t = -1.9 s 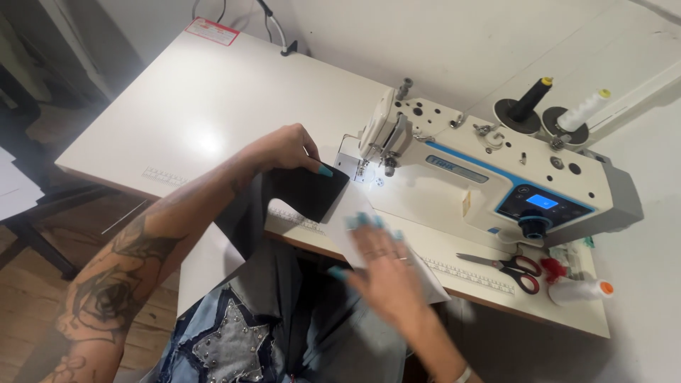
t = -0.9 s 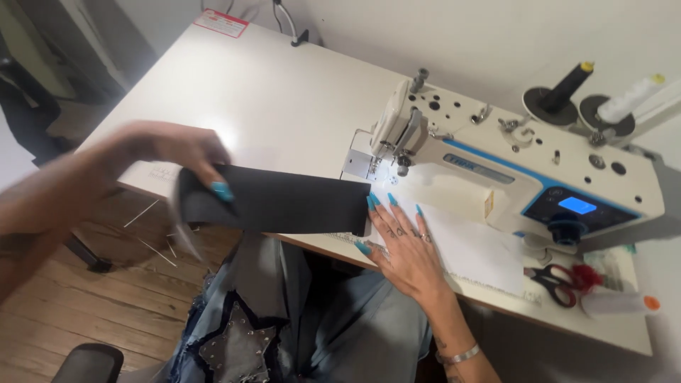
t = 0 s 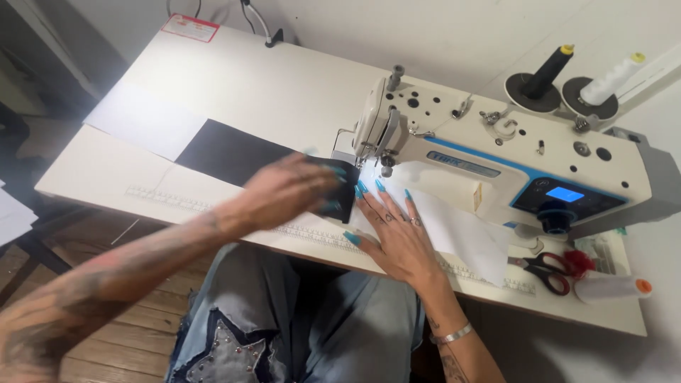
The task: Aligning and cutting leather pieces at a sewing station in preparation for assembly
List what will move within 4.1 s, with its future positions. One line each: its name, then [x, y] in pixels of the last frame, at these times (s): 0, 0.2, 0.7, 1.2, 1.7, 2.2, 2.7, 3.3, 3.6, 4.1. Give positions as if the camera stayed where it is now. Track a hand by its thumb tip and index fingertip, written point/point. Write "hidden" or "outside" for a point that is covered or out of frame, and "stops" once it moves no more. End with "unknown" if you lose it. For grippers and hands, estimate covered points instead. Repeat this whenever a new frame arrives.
black and white leather strip: [261, 166] [265, 167] [263, 179] [261, 184] [255, 204] [262, 208] [264, 188] [265, 168] stops
left hand: [329, 205]/[342, 185] [332, 224]/[346, 191] [327, 225]/[341, 193] [344, 232]/[362, 199] [343, 222]/[364, 199] [301, 130]/[300, 97] [318, 212]/[337, 185] [316, 196]/[337, 173] [317, 195]/[336, 172] [316, 190]/[335, 169]
right hand: [350, 238]/[358, 202] [349, 238]/[357, 200] [354, 235]/[361, 201] [348, 248]/[357, 213] [347, 273]/[350, 231] [348, 274]/[351, 228] [373, 243]/[371, 203] [362, 240]/[369, 191] [359, 231]/[367, 193] [367, 228]/[368, 192]

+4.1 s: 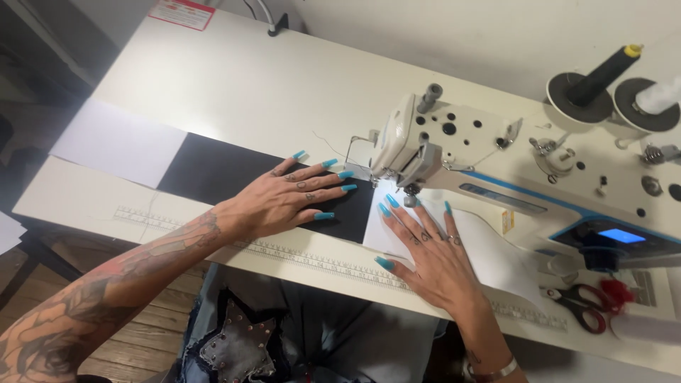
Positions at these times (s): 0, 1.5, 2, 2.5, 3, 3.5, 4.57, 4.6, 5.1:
left hand: [324, 217]/[347, 190] [323, 215]/[347, 190] [300, 201]/[322, 174] [318, 230]/[340, 205] [315, 229]/[335, 205] [313, 231]/[337, 206] [317, 220]/[338, 198] stops
right hand: [382, 262]/[383, 216] [383, 261]/[383, 217] [384, 262]/[388, 218] [394, 255]/[399, 221] [409, 253]/[410, 220] [408, 254]/[410, 220] [415, 247]/[412, 216] [415, 247]/[412, 215] [468, 281]/[483, 265]

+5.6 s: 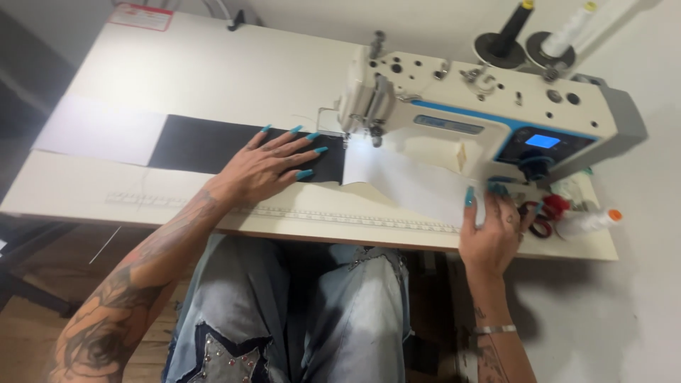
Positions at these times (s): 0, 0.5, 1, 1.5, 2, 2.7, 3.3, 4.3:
black and white leather strip: [250, 151] [246, 153] [249, 154] [251, 149] [254, 143] [257, 131] [262, 120] [267, 110]
left hand: [301, 173]/[318, 153] [299, 177]/[317, 155] [302, 176]/[319, 156] [303, 168]/[317, 149] [303, 162]/[318, 143] [304, 150]/[320, 131] [306, 139]/[322, 120] [308, 129]/[322, 111]
right hand: [469, 199]/[488, 190] [448, 200]/[471, 183] [414, 191]/[414, 173] [414, 190]/[416, 172] [415, 185]/[417, 166] [416, 176]/[415, 155] [419, 165]/[417, 145] [406, 173]/[403, 152]

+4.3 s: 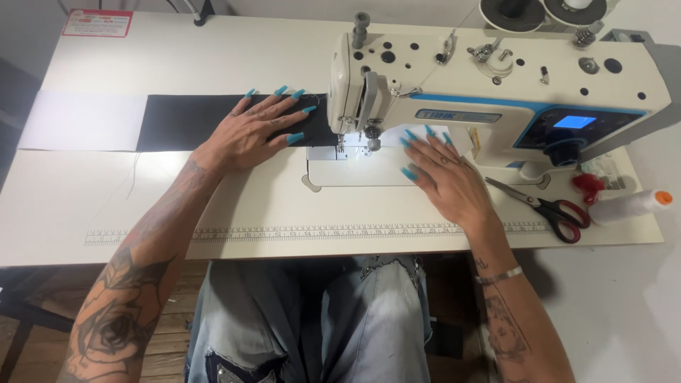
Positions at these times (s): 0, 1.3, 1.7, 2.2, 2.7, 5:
black and white leather strip: [243, 121] [232, 128] [235, 126] [240, 121] [236, 127] [186, 207]
red and black scissors: [541, 205] [541, 205] [541, 205] [541, 205] [540, 213] [418, 260]
left hand: [293, 136]/[307, 112] [287, 146]/[303, 117] [283, 141]/[298, 117] [290, 135]/[302, 106] [308, 112]/[315, 79] [190, 183]/[199, 193]
right hand: [410, 174]/[405, 148] [500, 193]/[512, 180] [493, 190]/[502, 179] [523, 219]/[539, 194] [575, 253]/[564, 213] [419, 268]/[404, 276]

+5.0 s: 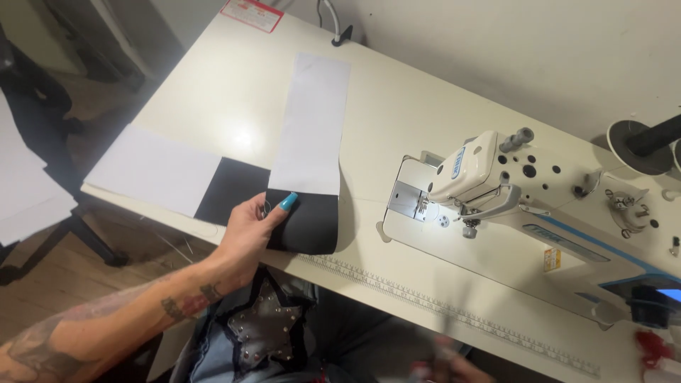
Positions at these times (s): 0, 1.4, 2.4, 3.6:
black and white leather strip: [279, 218] [271, 228] [265, 219] [271, 226]
red and black scissors: [447, 340] [340, 273] [354, 221] [285, 275]
left hand: [292, 198]/[294, 209] [295, 217]/[300, 221] [290, 216]/[292, 227] [267, 213]/[259, 222]
right hand: [447, 350]/[427, 348] [319, 260]/[328, 287] [340, 236]/[321, 232] [292, 277]/[279, 302]

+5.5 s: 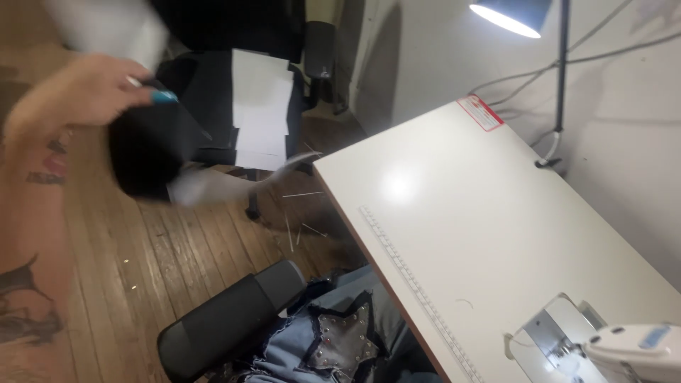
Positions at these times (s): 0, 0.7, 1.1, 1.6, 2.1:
black and white leather strip: [154, 144] [161, 363] [231, 370] hidden hidden
left hand: [146, 91]/[138, 93] [222, 346]/[273, 361] outside/[207, 359] outside/[242, 382] outside
right hand: outside/[514, 361] outside/[344, 332] [264, 338]/[263, 339] outside outside

